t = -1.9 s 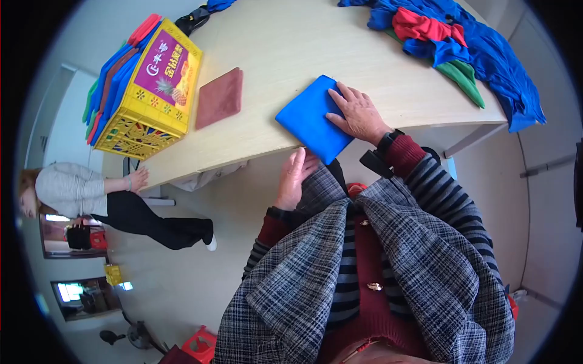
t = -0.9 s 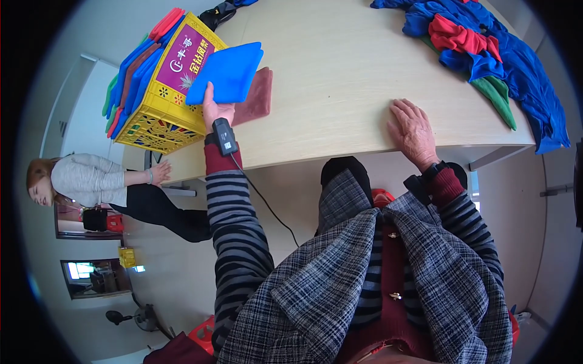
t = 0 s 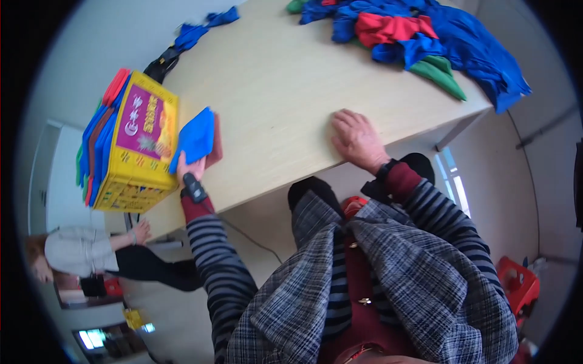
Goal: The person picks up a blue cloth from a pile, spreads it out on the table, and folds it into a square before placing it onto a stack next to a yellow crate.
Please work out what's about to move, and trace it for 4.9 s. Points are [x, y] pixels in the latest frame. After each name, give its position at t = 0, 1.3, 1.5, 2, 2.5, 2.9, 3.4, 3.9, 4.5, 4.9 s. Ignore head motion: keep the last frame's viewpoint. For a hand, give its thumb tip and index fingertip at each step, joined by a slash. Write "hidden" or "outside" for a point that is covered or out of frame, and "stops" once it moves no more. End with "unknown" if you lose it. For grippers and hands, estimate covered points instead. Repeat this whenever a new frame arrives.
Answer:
large blue cloth: hidden outside outside outside [299, 2] [291, 30] [327, 118] [317, 134] [310, 144] [301, 128]
left hand: [181, 148]/[191, 143] [261, 160]/[262, 160] [258, 164]/[259, 165] [264, 160]/[265, 160] [337, 86]/[308, 58] [233, 84]/[229, 78] [290, 163]/[290, 151] [279, 157]/[277, 153] [227, 144]/[228, 141] [198, 146]/[196, 145]
right hand: [336, 137]/[336, 119] outside unknown

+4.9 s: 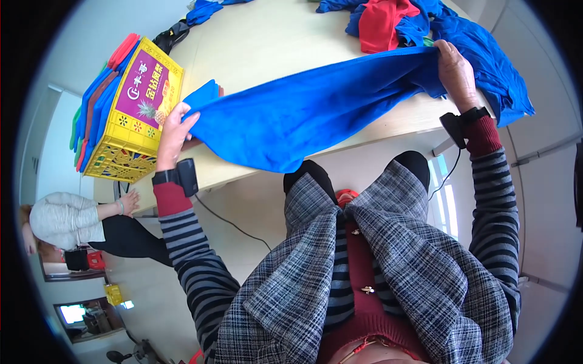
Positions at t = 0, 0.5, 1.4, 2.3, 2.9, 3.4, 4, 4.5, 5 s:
large blue cloth: [305, 107] [304, 100] [306, 107] [306, 120] [305, 117] [320, 118] [327, 84] [314, 60] [245, 90]
left hand: [196, 115]/[194, 115] [146, 114]/[150, 101] [170, 91]/[176, 88] [329, 101]/[326, 99] [339, 115]/[335, 111] [292, 63]/[288, 64] [249, 25]/[247, 26] outside [188, 3]/outside
right hand: [442, 53]/[437, 46] [454, 57]/[452, 55] [398, 32]/[401, 34] [329, 88]/[330, 98] [334, 101]/[332, 104] [350, 122]/[345, 116] [417, 73]/[411, 67] [438, 23]/[434, 22] [334, 109]/[328, 94]

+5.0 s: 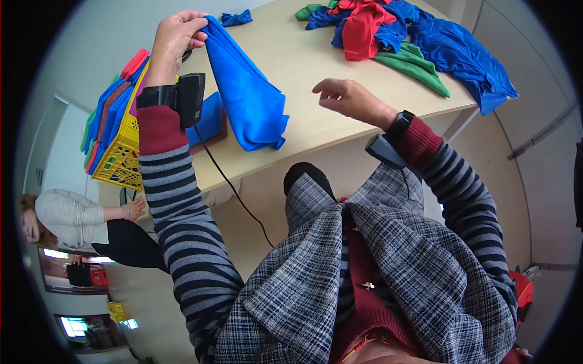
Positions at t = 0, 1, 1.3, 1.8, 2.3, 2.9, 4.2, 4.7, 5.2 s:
large blue cloth: [248, 91] [284, 107] [281, 115] [285, 112] [285, 114] [292, 121] [293, 63] [292, 68] [274, 73]
left hand: [203, 19]/[206, 17] [207, 63]/[206, 55] [325, 123]/[324, 111] [319, 117]/[314, 112] [323, 114]/[317, 111] [270, 107]/[265, 101] [170, 56]/[174, 51] [189, 46]/[197, 40] [203, 92]/[204, 85]
right hand: [322, 102]/[316, 91] [326, 110]/[322, 112] [326, 115]/[324, 119] [327, 108]/[323, 109] [330, 109]/[321, 105] [330, 108]/[325, 106] outside outside [320, 82]/[320, 77]

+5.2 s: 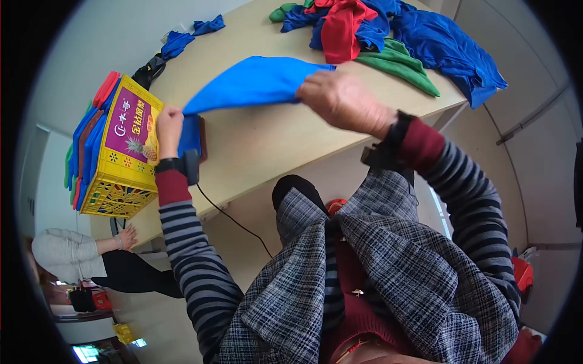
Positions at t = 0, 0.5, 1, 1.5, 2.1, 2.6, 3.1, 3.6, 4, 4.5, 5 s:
large blue cloth: [260, 84] [286, 104] [290, 102] [290, 102] [285, 103] [279, 108] [283, 102] [281, 100] [296, 93] [289, 98] [301, 113]
heap of red and blue cloths: [343, 29] [343, 29] [362, 14] [393, 18] [391, 32] stops
left hand: [185, 110]/[186, 101] [291, 159]/[290, 152] [290, 162]/[291, 153] [288, 163]/[290, 154] [284, 159]/[282, 151] [267, 159]/[262, 154] [213, 132]/[213, 132] [173, 126]/[178, 121] [188, 72]/[189, 71] [241, 154]/[241, 147] [255, 181]/[256, 174]
right hand: [312, 97]/[312, 92] [319, 101]/[320, 88] [335, 47]/[327, 31] [395, 18]/[388, 13] [361, 91]/[349, 80] [350, 94]/[346, 94] [353, 50]/[350, 46] [387, 26]/[384, 22] [356, 8]/[357, 4] [364, 106]/[364, 104] [369, 131]/[370, 128]

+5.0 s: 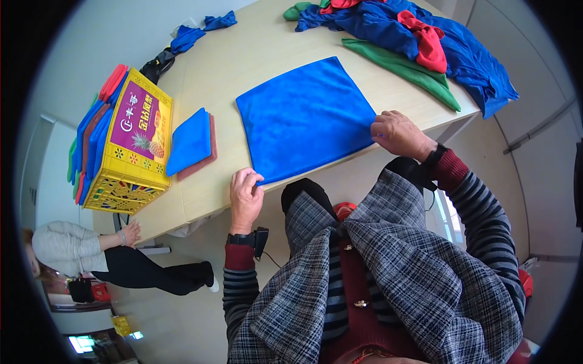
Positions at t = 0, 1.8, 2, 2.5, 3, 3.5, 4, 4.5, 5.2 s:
left hand: [259, 187]/[260, 180] [272, 120]/[259, 110] [267, 121]/[254, 112] [288, 101]/[278, 89] [272, 97]/[258, 90] [266, 104]/[250, 98] [258, 108]/[241, 102] [276, 101]/[267, 87] [258, 103]/[245, 96]
right hand: [375, 138]/[376, 135] [347, 90]/[347, 75] [347, 88]/[345, 73] [291, 98]/[288, 83] [317, 77]/[318, 63] [330, 75]/[333, 62] [324, 75]/[328, 62] [285, 94]/[284, 80] [313, 78]/[316, 65]

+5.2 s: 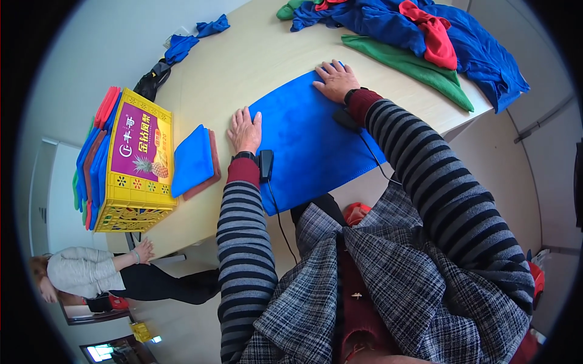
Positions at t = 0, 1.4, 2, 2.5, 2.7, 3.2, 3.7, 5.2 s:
left hand: [258, 114]/[244, 107] [286, 153]/[269, 136] [297, 168]/[280, 150] [276, 179]/[258, 164] [272, 169]/[255, 153] [284, 148]/[272, 129] [281, 116]/[270, 100] [250, 109]/[236, 102]
right hand: [314, 83]/[316, 68] [348, 120]/[349, 99] [316, 163]/[313, 138] [373, 133]/[372, 110] [354, 129]/[353, 104] [332, 115]/[330, 93] [304, 98]/[303, 78] [307, 85]/[312, 67]

